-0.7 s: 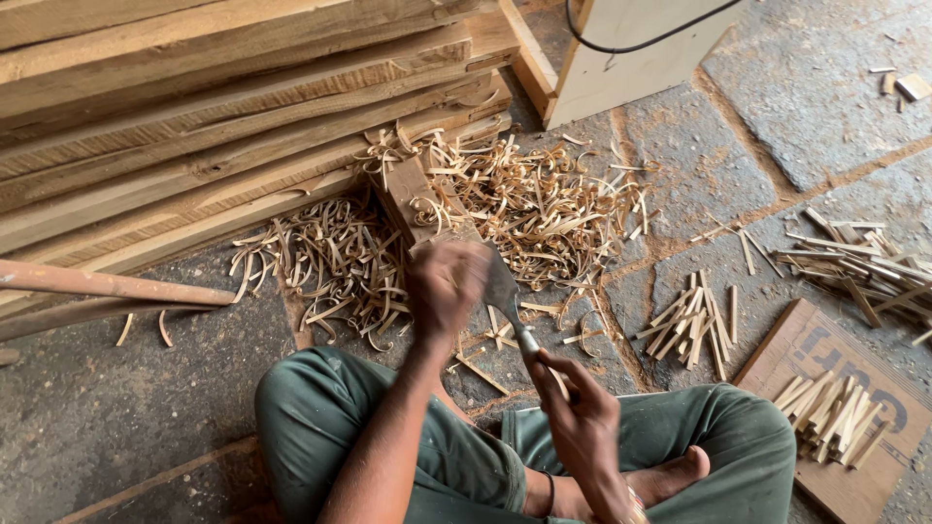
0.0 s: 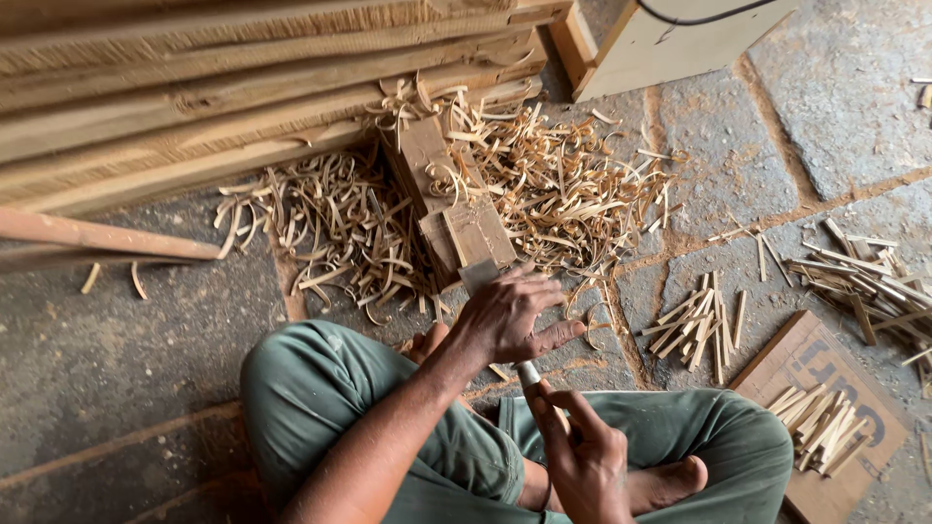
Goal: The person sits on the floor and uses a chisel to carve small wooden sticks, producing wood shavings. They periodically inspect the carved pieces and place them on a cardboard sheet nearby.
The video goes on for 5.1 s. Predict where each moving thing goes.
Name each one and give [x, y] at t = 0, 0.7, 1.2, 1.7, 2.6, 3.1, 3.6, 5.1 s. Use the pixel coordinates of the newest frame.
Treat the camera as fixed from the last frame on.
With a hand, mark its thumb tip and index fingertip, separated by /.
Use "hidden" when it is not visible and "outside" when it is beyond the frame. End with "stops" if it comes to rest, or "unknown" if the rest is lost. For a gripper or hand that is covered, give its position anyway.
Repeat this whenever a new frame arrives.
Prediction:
wide-blade chisel with wooden handle: [520, 360] [492, 290] [521, 297] [516, 285] [501, 287] [536, 281] [535, 283] [550, 290]
small thin wooden stick: [454, 242] [444, 229] [438, 221] [510, 287] [500, 329] [496, 347] [533, 365] [429, 213]
left hand: [576, 333]/[559, 295] [539, 245]/[538, 207] [441, 236]/[434, 236] [520, 288]/[521, 278] [512, 298]/[509, 294] [498, 351]/[502, 340] [545, 370]/[538, 356] [430, 208]/[423, 217]
right hand: [543, 405]/[541, 395] [511, 324]/[510, 321] [533, 337]/[537, 321] [504, 333]/[528, 308] [491, 339]/[509, 306] [524, 331]/[542, 305] [520, 331]/[542, 305] [537, 346]/[565, 314]

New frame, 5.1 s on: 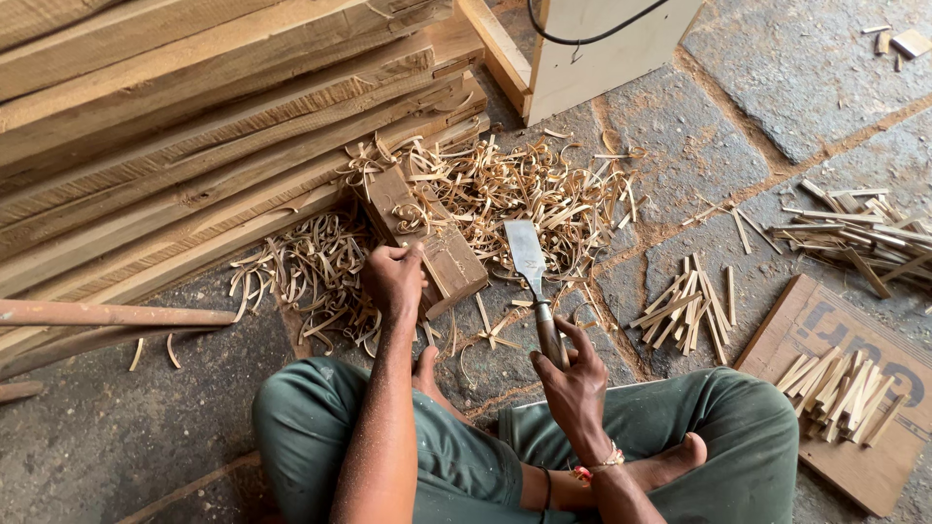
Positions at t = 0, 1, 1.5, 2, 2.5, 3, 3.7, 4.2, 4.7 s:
wide-blade chisel with wooden handle: [540, 301] [529, 304] [522, 332] [524, 364] [519, 358] [490, 315] [483, 296] [500, 314] [497, 315]
small thin wooden stick: [414, 252] [434, 274] [423, 269] [423, 269] [423, 269] [423, 269] [428, 253] [429, 232] [438, 235]
left hand: [416, 247]/[412, 257] [456, 298]/[439, 277] [532, 325]/[521, 294] [560, 351]/[545, 338] [548, 338]/[551, 291] [522, 289]/[522, 229] [446, 253]/[431, 266] [437, 245]/[435, 247] [445, 243]/[439, 242]
right hand: [537, 358]/[560, 322] [531, 360]/[552, 321] [540, 391]/[553, 350] [549, 403]/[548, 381] [533, 388]/[531, 380] [498, 340]/[500, 335] [501, 324]/[504, 316] [513, 350]/[519, 338] [499, 357]/[513, 334]

